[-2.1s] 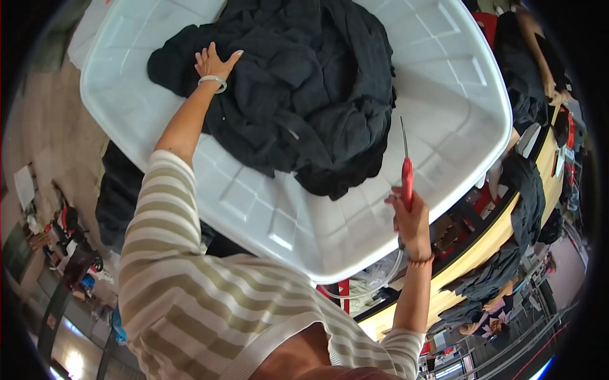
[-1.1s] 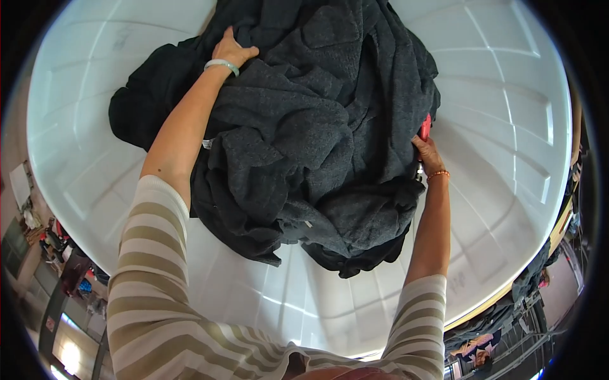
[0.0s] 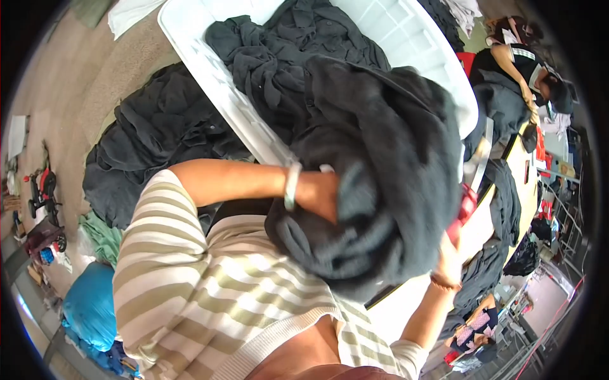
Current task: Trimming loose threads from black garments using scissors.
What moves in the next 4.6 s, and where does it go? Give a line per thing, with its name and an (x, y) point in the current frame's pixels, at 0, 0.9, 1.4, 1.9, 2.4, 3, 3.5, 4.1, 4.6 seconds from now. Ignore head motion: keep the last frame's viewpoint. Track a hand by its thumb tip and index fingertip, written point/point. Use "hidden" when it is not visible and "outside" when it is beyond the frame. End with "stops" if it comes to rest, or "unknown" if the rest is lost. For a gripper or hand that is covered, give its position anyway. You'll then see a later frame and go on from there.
red air blow gun: (464, 207) (386, 135) (391, 98) (384, 96) (357, 66) (479, 110) (427, 149) (397, 169) (392, 228)
bundle of black garments: (362, 157) (321, 118) (313, 99) (314, 94) (321, 55) (348, 65) (426, 170) (342, 123) (368, 174)
left hand: (333, 221)/(350, 212) (294, 119)/(293, 118) (311, 48)/(297, 22) (300, 42)/(291, 27) (301, 60)/(301, 56) (271, 111)/(301, 71) outside (313, 212)/(337, 173) (322, 130)/(319, 121)
right hand: (437, 227)/(440, 211) (370, 139)/(368, 138) (377, 96)/(377, 103) (372, 88)/(371, 93) (328, 59)/(332, 56) (448, 150)/(440, 111) (505, 202)/(510, 190) (370, 176)/(374, 172) (375, 233)/(377, 231)

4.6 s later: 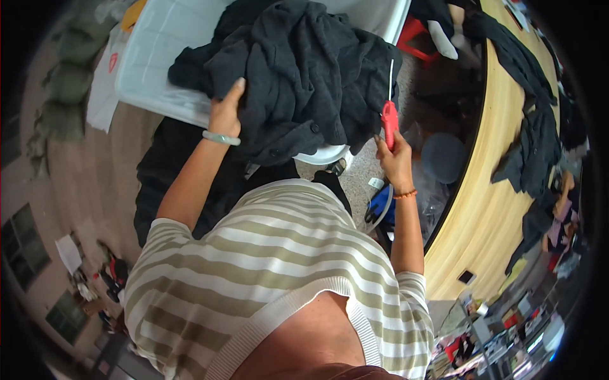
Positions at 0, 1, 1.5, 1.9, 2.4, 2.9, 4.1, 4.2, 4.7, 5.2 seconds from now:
red air blow gun: (389, 122) (297, 146) (261, 177) (278, 109) (172, 172) (81, 275) (444, 148) (443, 150) (391, 189) (375, 199)
bundle of black garments: (290, 81) (264, 48) stops
black cardigan: hidden (266, 131) (213, 183) (138, 292) (114, 282) (129, 261) (325, 51) (329, 52) (332, 75) (330, 80)
left hand: (242, 80)/(245, 77) (257, 169)/(248, 142) (200, 193)/(210, 184) (151, 339)/(151, 331) (131, 354)/(126, 344) (88, 313)/(81, 297) outside (320, 17)/(336, 9) (336, 73)/(344, 73) (327, 67)/(341, 69)
right hand: (375, 136)/(378, 133) (306, 175)/(306, 160) (277, 210)/(283, 187) (275, 155)/(281, 121) (197, 198)/(193, 175) (173, 306)/(172, 265) (438, 158)/(454, 156) (432, 159)/(448, 155) (382, 207)/(394, 199) (369, 218)/(382, 206)

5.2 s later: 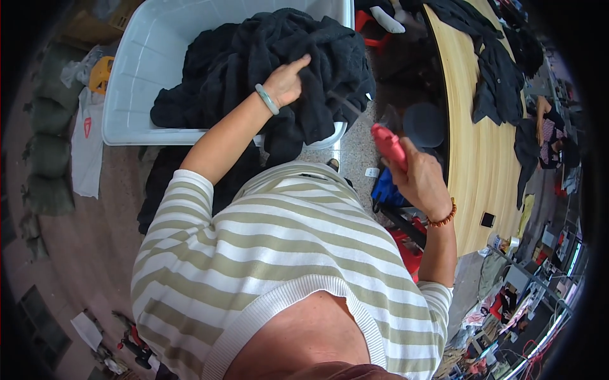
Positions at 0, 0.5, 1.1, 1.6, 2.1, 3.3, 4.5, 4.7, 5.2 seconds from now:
red air blow gun: (388, 145) (380, 162) hidden hidden (493, 72) (364, 31) (351, 50) stops
black cardigan: (304, 85) (296, 85) (357, 107) (524, 99) (491, 69) stops
black cardigan: hidden hidden hidden hidden hidden (321, 62) (305, 70) (309, 70) (298, 75)
left hand: (310, 56)/(320, 57) (295, 95)/(295, 81) (328, 162)/(331, 119) (497, 103)/(503, 85) (425, 96)/(426, 85) (320, 72)/(287, 59) (250, 65)/(262, 55) (280, 69)/(277, 67) (249, 83)/(258, 66)
right hand: (390, 164)/(397, 150) (380, 179)/(386, 168) (347, 158)/(344, 141) (507, 112)/(517, 102) (492, 75)/(496, 83) (358, 60)/(357, 61) (341, 73)/(343, 76) stops

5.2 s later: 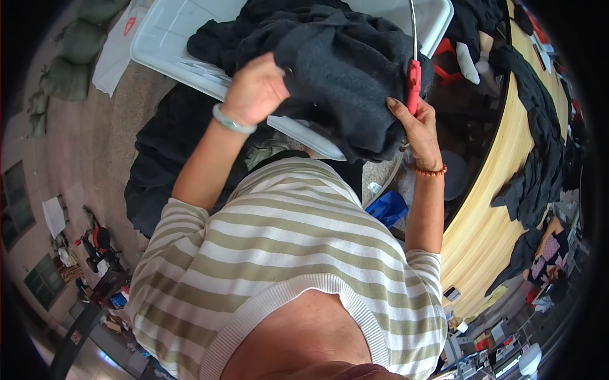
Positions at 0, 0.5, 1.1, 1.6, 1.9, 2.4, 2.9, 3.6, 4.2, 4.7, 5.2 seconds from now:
red air blow gun: (414, 84) (416, 35) (398, 122) (394, 183) (390, 179) (398, 117) (405, 163) hidden hidden (529, 206) (408, 151)
black cardigan: (343, 81) (357, 63) (358, 60) (356, 66) (358, 68) (349, 65) (350, 68) (382, 93) (546, 228) (536, 182) (536, 182)
left hand: (284, 67)/(303, 52) (350, 52)/(355, 47) (365, 89)/(372, 83) (357, 76)/(371, 83) (356, 78)/(372, 86) (358, 94)/(368, 104) (324, 4)/outside (406, 281)/(424, 281) (495, 260)/(499, 259) (431, 179)/(437, 166) (350, 129)/(342, 98)
right hand: (389, 102)/(390, 104) (415, 51)/(426, 57) (401, 137)/(410, 127) (396, 193)/(406, 181) (396, 191)/(405, 178) (399, 137)/(409, 127) (404, 172)/(408, 159) (401, 157)/(411, 141) (519, 224)/(522, 218) (522, 210)/(518, 215) (399, 148)/(395, 153)

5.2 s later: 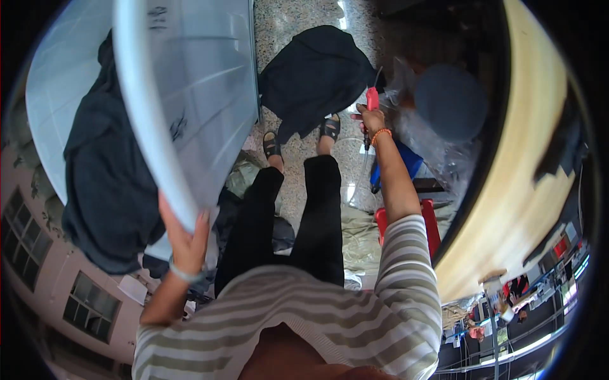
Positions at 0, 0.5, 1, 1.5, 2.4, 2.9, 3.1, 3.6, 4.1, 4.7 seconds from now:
red air blow gun: (372, 99) (363, 76) (342, 76) (190, 291) (214, 88) (163, 191) (191, 226) (61, 159) (145, 315) (135, 299)
black cardigan: (316, 78) (313, 76) (306, 74) (220, 267) (133, 175) (113, 209) (106, 215) (117, 184) (131, 137) (117, 183)
left hand: (200, 216)/(163, 189) (197, 252)/(183, 233) (187, 251)/(153, 228) (261, 250)/(194, 163) (79, 247)/(80, 234) (55, 250)/(53, 234) (56, 247)/(54, 233) (62, 236)/(66, 220) (49, 204)/(49, 188) (86, 228)/(85, 220)
right hand: (355, 103)/(354, 112) (347, 77)/(359, 84) (329, 86)/(333, 93) (195, 336)/(208, 330) (194, 142)/(223, 107) (170, 219)/(186, 213) (188, 242)/(199, 232) (74, 184)/(88, 173) (161, 326)/(150, 321) (145, 301)/(121, 301)

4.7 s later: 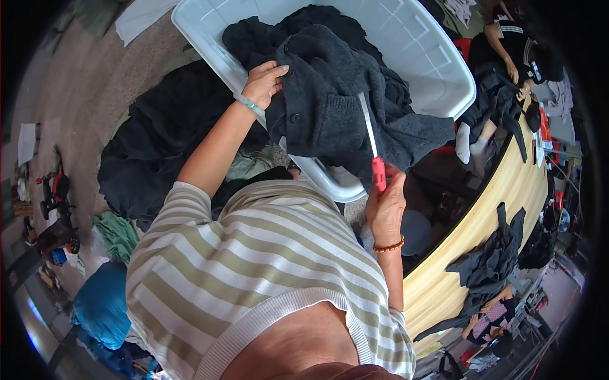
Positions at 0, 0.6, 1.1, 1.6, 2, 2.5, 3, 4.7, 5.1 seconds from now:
red air blow gun: (379, 173) (347, 140) (345, 202) (359, 212) (371, 217) (366, 191) (524, 234) (396, 158) (387, 164)
bundle of black garments: (285, 28) (285, 28) (285, 28) (285, 28) (285, 28) (285, 28) (285, 28) (320, 85) (330, 83)
black cardigan: (338, 104) (341, 106) (336, 122) (340, 123) (350, 121) (347, 99) (527, 211) (509, 195) (509, 195)
left hand: (286, 67)/(289, 65) (296, 62)/(301, 60) (286, 140)/(283, 131) (295, 168)/(297, 162) (357, 82)/(379, 61) (354, 21)/(326, 21) (539, 211)/(550, 194) (294, 77)/(310, 85) (341, 115)/(330, 76)
right hand: (378, 180)/(389, 167) (349, 156)/(358, 138) (350, 215)/(354, 198) (359, 221)/(362, 204) (370, 224)/(377, 213) (364, 204)/(373, 194) (513, 242)/(520, 240) (391, 167)/(393, 160) (383, 174)/(388, 159)

